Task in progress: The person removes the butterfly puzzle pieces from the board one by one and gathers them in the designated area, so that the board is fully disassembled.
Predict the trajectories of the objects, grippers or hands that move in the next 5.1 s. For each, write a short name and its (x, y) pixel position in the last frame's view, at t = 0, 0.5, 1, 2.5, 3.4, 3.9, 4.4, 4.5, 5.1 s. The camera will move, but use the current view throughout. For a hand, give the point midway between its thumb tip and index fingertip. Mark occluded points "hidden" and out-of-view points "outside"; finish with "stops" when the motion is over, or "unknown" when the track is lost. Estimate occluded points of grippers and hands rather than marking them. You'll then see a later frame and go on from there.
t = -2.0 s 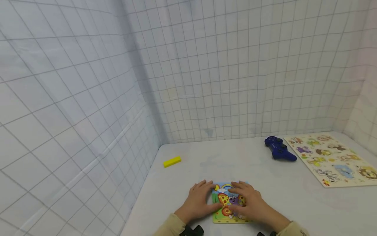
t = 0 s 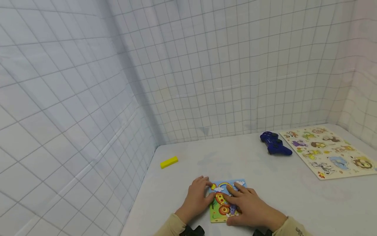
puzzle piece with yellow sun: (216, 188) (216, 187) (216, 186) (175, 190) stops
left hand: (208, 189) (207, 187) (208, 186) (166, 188) (169, 189) (178, 179) (214, 189) stops
right hand: (217, 206) (217, 206) (217, 206) (217, 206) (218, 206) (218, 205) (219, 204) (220, 201) (229, 197)

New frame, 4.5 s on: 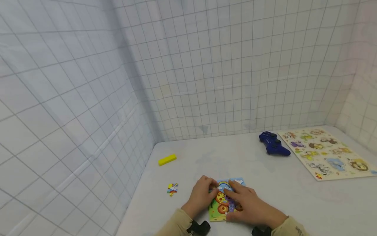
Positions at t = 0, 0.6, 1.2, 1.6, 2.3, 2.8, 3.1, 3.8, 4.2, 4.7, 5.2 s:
puzzle piece with rainbow: (225, 186) (225, 186) (225, 186) (225, 186) (226, 186) (226, 185) (211, 182) (185, 186) stops
left hand: (212, 188) (213, 187) (213, 186) (214, 185) (214, 184) (214, 183) (199, 179) (174, 183) stops
right hand: (218, 199) (227, 196) unknown

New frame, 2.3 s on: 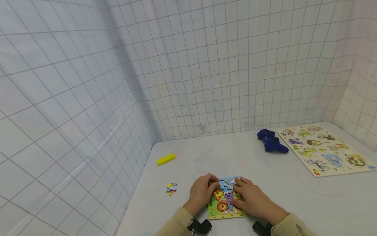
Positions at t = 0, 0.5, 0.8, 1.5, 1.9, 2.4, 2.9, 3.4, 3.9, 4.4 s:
puzzle piece with rainbow: (224, 184) (225, 183) (209, 181) (184, 185) stops
left hand: (213, 182) (213, 181) (198, 178) (173, 183) (173, 183) stops

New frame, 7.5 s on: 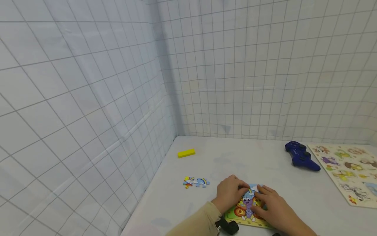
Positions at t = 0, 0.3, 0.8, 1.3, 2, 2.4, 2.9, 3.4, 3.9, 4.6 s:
puzzle piece with white cloud: (254, 188) (254, 188) (254, 188) (254, 188) (254, 188) (256, 188) (256, 188) (256, 188) (240, 183) (217, 183)
left hand: (243, 188) (242, 188) (246, 193) (247, 194) (248, 194) (248, 194) (248, 192) (247, 190) (230, 183) (207, 183)
right hand: (244, 201) (249, 196) (250, 198) (250, 198) (250, 197) stops

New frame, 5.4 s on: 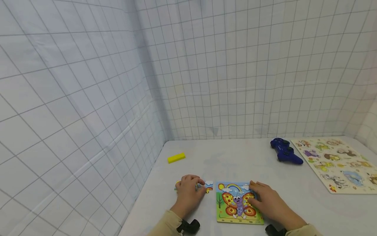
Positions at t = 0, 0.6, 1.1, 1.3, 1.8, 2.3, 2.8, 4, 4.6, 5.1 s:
left hand: (200, 186) (217, 200) (217, 199) (217, 199) (217, 199) (217, 199) stops
right hand: (241, 194) (239, 192) (224, 202) (224, 206) stops

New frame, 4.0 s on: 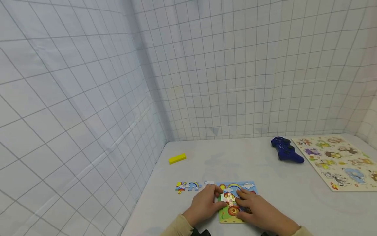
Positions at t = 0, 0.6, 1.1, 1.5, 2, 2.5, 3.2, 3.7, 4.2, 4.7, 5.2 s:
puzzle piece with yellow wing and grass: (227, 198) (228, 199) (228, 199) (226, 197) (197, 201) (179, 203) stops
left hand: (218, 199) (220, 196) (220, 197) (217, 195) (188, 195) (170, 199) (170, 196) (169, 197) (177, 187) (225, 202) (226, 200)

